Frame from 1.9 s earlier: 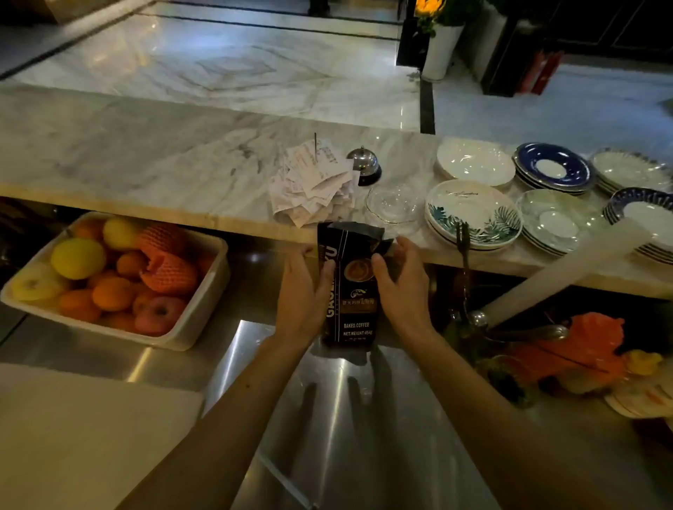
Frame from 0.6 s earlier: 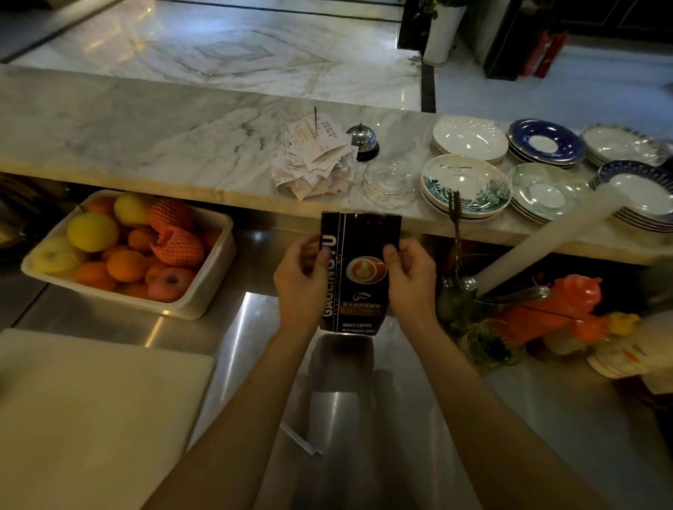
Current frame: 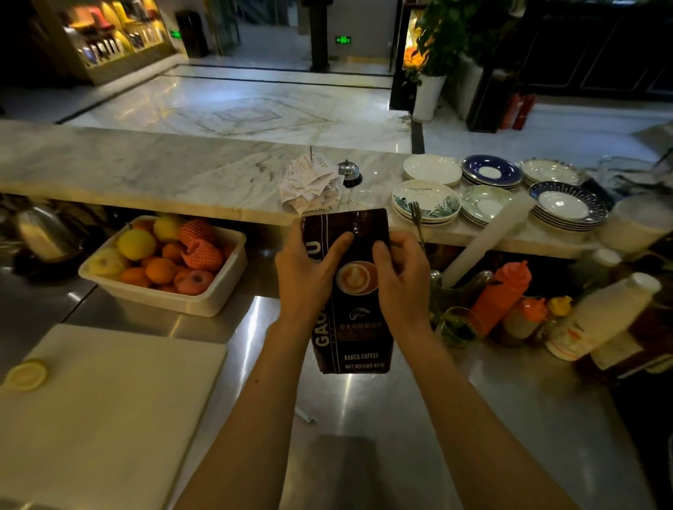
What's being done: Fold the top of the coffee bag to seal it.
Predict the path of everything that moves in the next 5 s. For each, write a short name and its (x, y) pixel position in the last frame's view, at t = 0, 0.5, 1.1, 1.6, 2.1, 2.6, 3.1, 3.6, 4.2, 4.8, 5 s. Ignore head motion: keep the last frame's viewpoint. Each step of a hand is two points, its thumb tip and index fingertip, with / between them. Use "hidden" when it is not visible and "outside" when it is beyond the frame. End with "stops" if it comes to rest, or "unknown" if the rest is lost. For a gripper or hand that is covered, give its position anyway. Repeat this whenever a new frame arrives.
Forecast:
dark brown coffee bag: (350, 292) (337, 289) (304, 282) (315, 306) (317, 313) (321, 292) (332, 302) (320, 276) (314, 272) (326, 262) (323, 254)
left hand: (345, 232)/(326, 221) (316, 205)/(316, 203) (239, 155)/(255, 210) (292, 186)/(297, 196) (279, 180)/(309, 208) (286, 221)/(299, 198) (267, 219)/(283, 218) (305, 206)/(285, 184) (297, 167)/(296, 193) (269, 151)/(301, 202) (252, 140)/(284, 200)
right hand: (378, 237)/(377, 238) (351, 194)/(356, 199) (368, 163)/(344, 199) (347, 167)/(340, 201) (394, 168)/(368, 214) (369, 161)/(353, 168) (405, 212)/(377, 208) (390, 179)/(370, 154) (343, 161)/(353, 174) (379, 140)/(366, 173) (396, 133)/(368, 184)

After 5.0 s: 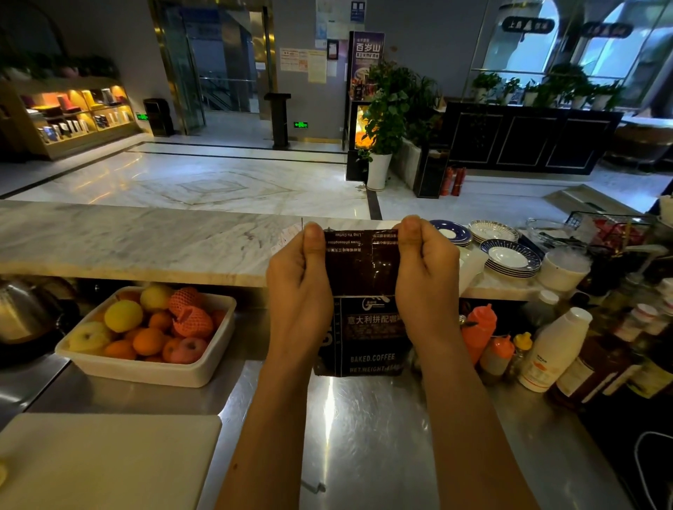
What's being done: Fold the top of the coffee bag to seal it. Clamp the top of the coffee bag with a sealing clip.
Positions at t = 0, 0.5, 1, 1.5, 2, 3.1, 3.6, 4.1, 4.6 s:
dark brown coffee bag: (363, 303) (366, 289) (362, 298) (359, 300) (350, 300) (186, 413) (162, 418) (178, 407) (257, 384)
light blue sealing clip: (311, 487) (311, 487) (311, 487) (311, 487) (311, 487) (311, 487) (190, 436) (233, 399) (322, 348)
left hand: (309, 224)/(332, 265) (347, 240)/(357, 240) (354, 238)/(353, 242) (325, 228)/(342, 248) (318, 266)/(329, 264) (162, 405)/(166, 393) (138, 412)/(139, 400) (154, 397)/(156, 386) (236, 368)/(241, 360)
right hand: (407, 217)/(390, 250) (406, 229)/(392, 233) (389, 227)/(393, 235) (396, 225)/(384, 241) (379, 248)/(375, 247) (252, 446)/(258, 428) (254, 435)/(257, 430) (299, 362)/(300, 349) (361, 330)/(353, 320)

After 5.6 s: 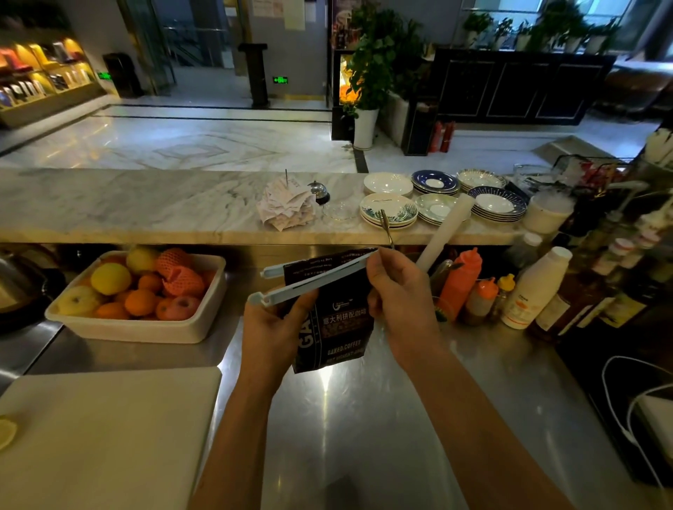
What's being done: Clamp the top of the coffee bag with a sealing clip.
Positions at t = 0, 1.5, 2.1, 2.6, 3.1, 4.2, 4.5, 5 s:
dark brown coffee bag: (332, 312) (361, 306) (360, 306) (363, 306) (364, 308) (352, 292) (345, 264) (317, 236)
light blue sealing clip: (316, 280) (350, 251) (346, 254) (343, 255) (351, 253) (329, 222) (334, 191) (292, 162)
left hand: (313, 290)/(315, 276) (346, 276)/(342, 253) (305, 247)/(319, 248) (334, 252)/(333, 247) (342, 252)/(343, 247) (328, 260)/(320, 234) (348, 302)/(328, 257) (316, 272)/(279, 233)
right hand: (370, 255)/(361, 253) (389, 249)/(400, 228) (388, 250)/(395, 229) (380, 250)/(389, 232) (373, 249)/(389, 234) (384, 237)/(374, 240) (383, 218)/(372, 223) (338, 289)/(352, 239)

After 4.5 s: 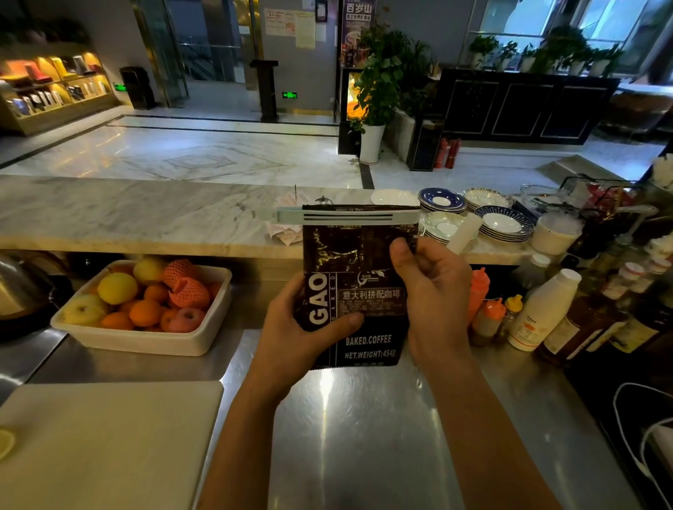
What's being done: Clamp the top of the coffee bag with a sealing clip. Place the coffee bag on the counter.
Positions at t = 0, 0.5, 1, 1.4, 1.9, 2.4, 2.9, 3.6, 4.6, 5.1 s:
dark brown coffee bag: (356, 286) (328, 257) (298, 240) (287, 247) (88, 418) hidden hidden hidden hidden hidden
light blue sealing clip: (349, 217) (314, 189) (275, 166) (259, 176) outside hidden hidden hidden hidden hidden
left hand: (359, 325)/(339, 278) (327, 294)/(291, 253) (292, 301)/(264, 255) (293, 306)/(252, 266) (156, 505)/outside unknown
right hand: (395, 242)/(384, 245) (348, 310)/(363, 260) (320, 299)/(344, 261) (316, 297)/(334, 257) (182, 455)/(172, 384) unknown

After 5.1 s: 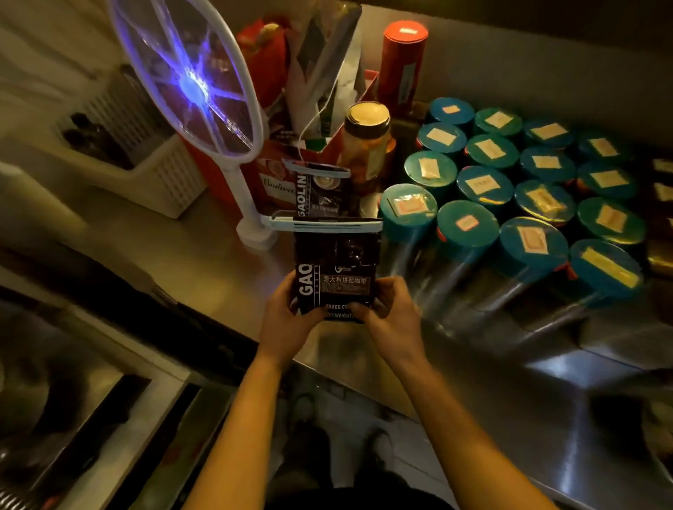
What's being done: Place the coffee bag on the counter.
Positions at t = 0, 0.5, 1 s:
dark brown coffee bag: (335, 269) (306, 228) (312, 227)
light blue sealing clip: (325, 224) (304, 197) (313, 193)
left hand: (328, 305)/(312, 267) (298, 248)/(290, 229) (300, 240)/(296, 239)
right hand: (350, 301)/(366, 283) (318, 251)/(327, 239) (321, 246)/(331, 238)

